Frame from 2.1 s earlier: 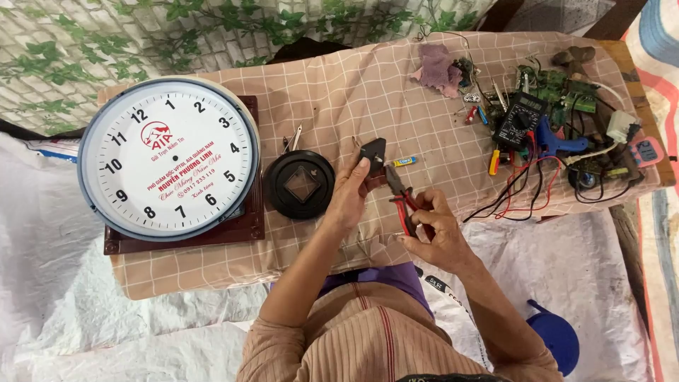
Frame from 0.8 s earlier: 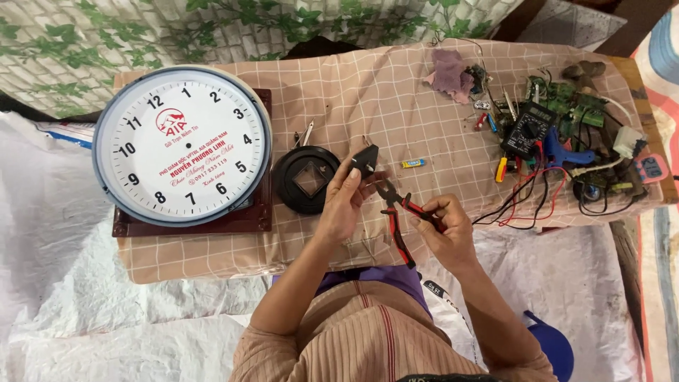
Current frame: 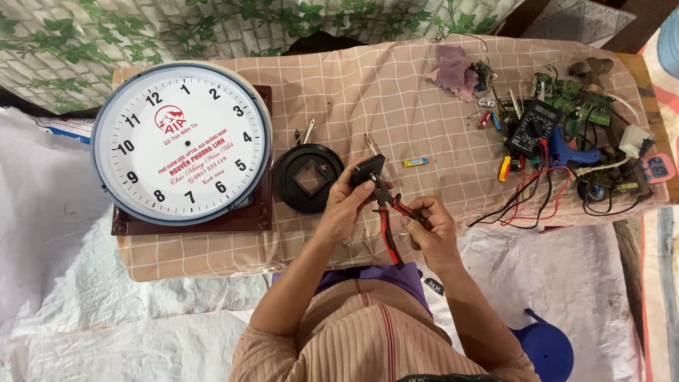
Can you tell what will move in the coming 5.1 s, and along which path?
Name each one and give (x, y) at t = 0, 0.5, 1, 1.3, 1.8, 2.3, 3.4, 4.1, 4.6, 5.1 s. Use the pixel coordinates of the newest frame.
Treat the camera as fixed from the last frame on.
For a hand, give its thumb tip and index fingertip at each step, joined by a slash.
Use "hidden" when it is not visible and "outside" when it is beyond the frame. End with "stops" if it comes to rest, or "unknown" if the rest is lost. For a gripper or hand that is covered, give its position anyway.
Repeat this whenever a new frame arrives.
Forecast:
red and black pliers: (389, 208) (401, 200) (447, 160) (441, 149) (430, 141) (427, 138) (465, 166) (442, 153) (458, 145) (453, 151)
small black square clock movement: (367, 170) (382, 165) (407, 142) (411, 139) (418, 138) (416, 137) (411, 136) (406, 137) (408, 135) (392, 139)
left hand: (376, 183)/(372, 156) (389, 175)/(391, 156) (408, 135)/(406, 129) (401, 131)/(405, 124) (420, 169)/(429, 123) (424, 154)/(431, 122) (412, 148)/(408, 132) (399, 149)/(402, 121) (407, 151)/(403, 127) (388, 156)/(389, 124)
right hand: (401, 216)/(410, 208) (417, 207)/(419, 198) (460, 167)/(462, 154) (458, 149)/(455, 142) (442, 137)/(440, 134) (440, 127)/(438, 124) (487, 171)/(486, 167) (468, 157)/(468, 156) (479, 159)/(477, 159) (471, 159)/(472, 157)

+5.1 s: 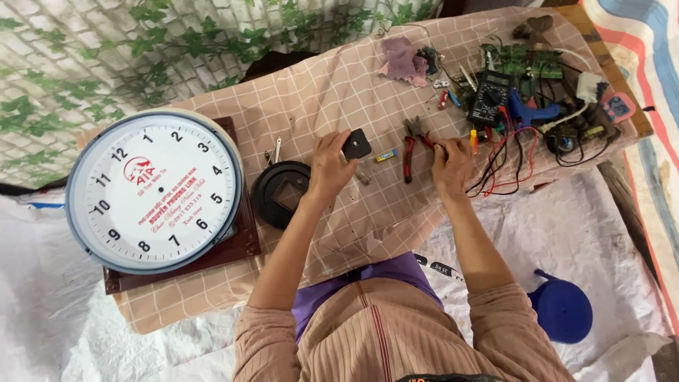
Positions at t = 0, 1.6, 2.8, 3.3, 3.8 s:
small black square clock movement: (355, 144) (407, 146) hidden (610, 208) (560, 200)
round black plastic cover with square opening: (285, 194) (306, 194) (321, 199) (367, 187) (379, 191)
left hand: (356, 160)/(349, 130) (310, 208)/(306, 210) (344, 227)/(325, 208) (371, 228)/(350, 191) (371, 228)/(359, 190)
right hand: (438, 144)/(438, 142) (417, 158)/(422, 144) (367, 178)/(369, 168) (397, 180)/(397, 170) (407, 186)/(408, 175)

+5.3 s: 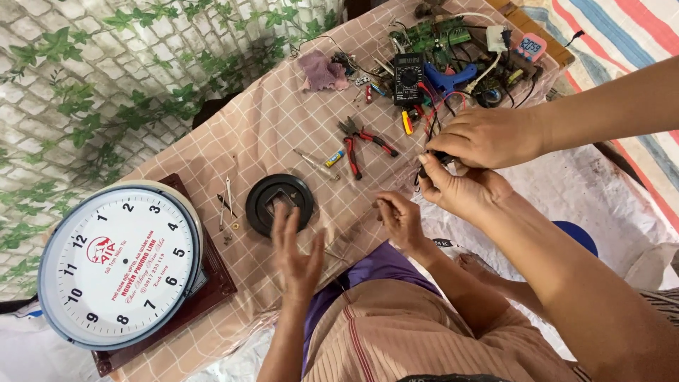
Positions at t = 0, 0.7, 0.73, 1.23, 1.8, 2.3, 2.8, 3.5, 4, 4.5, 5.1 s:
small black square clock movement: (437, 159) (433, 164) (433, 164) (430, 166) (423, 160) (400, 157) (385, 163) (362, 184) (389, 174) (361, 179) (343, 189)
left hand: (322, 228)/(298, 207) (361, 235)/(346, 209) (360, 235)/(344, 209) (324, 233)/(312, 215) (322, 236)/(310, 217) (325, 229)/(312, 206) (350, 176)/(341, 149) (334, 181)/(330, 166) (322, 210)/(326, 197) (319, 203)/(330, 188) (324, 188)/(327, 175)
right hand: (379, 202)/(373, 199) (431, 178)/(427, 183) (438, 170)/(435, 175) (446, 152)/(435, 167) (449, 131)/(437, 115) (405, 150)/(387, 137) (393, 146)/(377, 153) (385, 169)/(370, 167) (383, 191)/(385, 173) (398, 188)/(384, 186) (375, 214)/(367, 210)

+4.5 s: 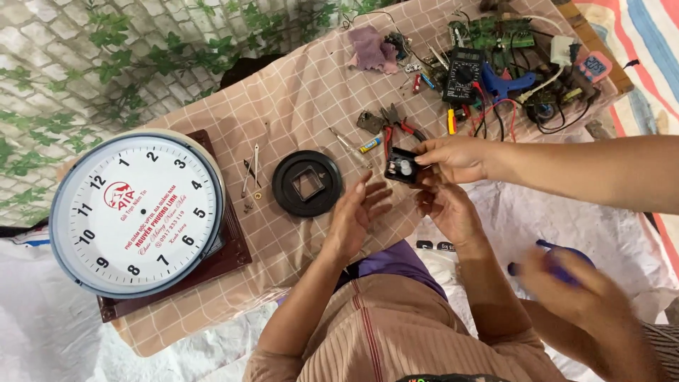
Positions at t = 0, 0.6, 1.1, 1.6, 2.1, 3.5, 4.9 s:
small black square clock movement: (402, 167) (387, 174) (376, 174) (349, 175) (341, 169) (317, 126) (303, 136)
left hand: (361, 184)/(370, 170) (369, 170)/(372, 156) (357, 172)/(360, 158) (332, 178)/(332, 165) (328, 177)/(325, 163) (302, 127)/(304, 122) (286, 142)/(289, 142)
right hand: (440, 183)/(425, 178) (411, 206)/(402, 200) (402, 190)/(394, 183) (378, 177)/(366, 168) (355, 163)/(353, 159) (319, 112)/(313, 112) (298, 123)/(293, 123)

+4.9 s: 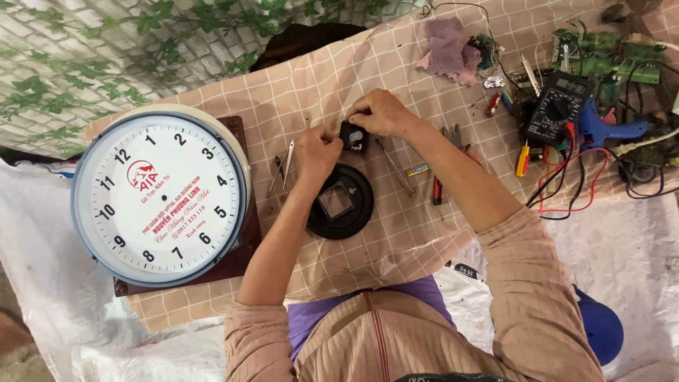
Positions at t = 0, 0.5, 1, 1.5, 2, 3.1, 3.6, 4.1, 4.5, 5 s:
small black square clock movement: (354, 137) (351, 146) (354, 149) (354, 150) (355, 150) (357, 154) stops
left hand: (334, 141)/(337, 141) (332, 147)/(333, 145) (337, 151)/(338, 144) (341, 147)/(341, 138) (340, 148)/(343, 138) (342, 147)/(345, 141) (342, 158)/(340, 147) (339, 175)/(336, 158) (348, 152)/(346, 141) (346, 144)/(346, 140)
right hand: (351, 121)/(346, 120) (344, 131)/(338, 130) (347, 133)/(340, 128) (352, 132)/(346, 129) (378, 142)/(367, 129) (390, 191)/(387, 179) (387, 212)/(386, 203) (381, 214)/(378, 206) (377, 183)/(376, 178) (374, 176)/(372, 171)

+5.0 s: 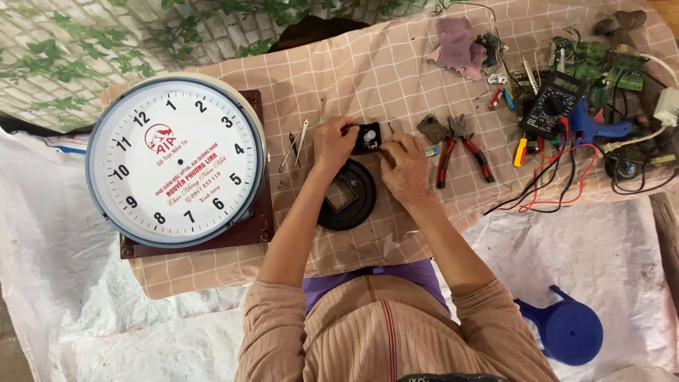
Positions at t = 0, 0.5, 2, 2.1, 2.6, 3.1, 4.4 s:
left hand: (356, 124)/(356, 120) (355, 126)/(357, 122) (353, 136)/(353, 123) (351, 142)/(350, 128) (345, 161)/(343, 148) (376, 152)/(364, 141) (371, 146)/(366, 138)
right hand: (383, 154)/(382, 147) (376, 147)/(379, 145) (401, 140)/(398, 131) (423, 140)/(421, 132) (485, 174)/(484, 169) (423, 190)/(423, 186) (387, 141)/(378, 135)

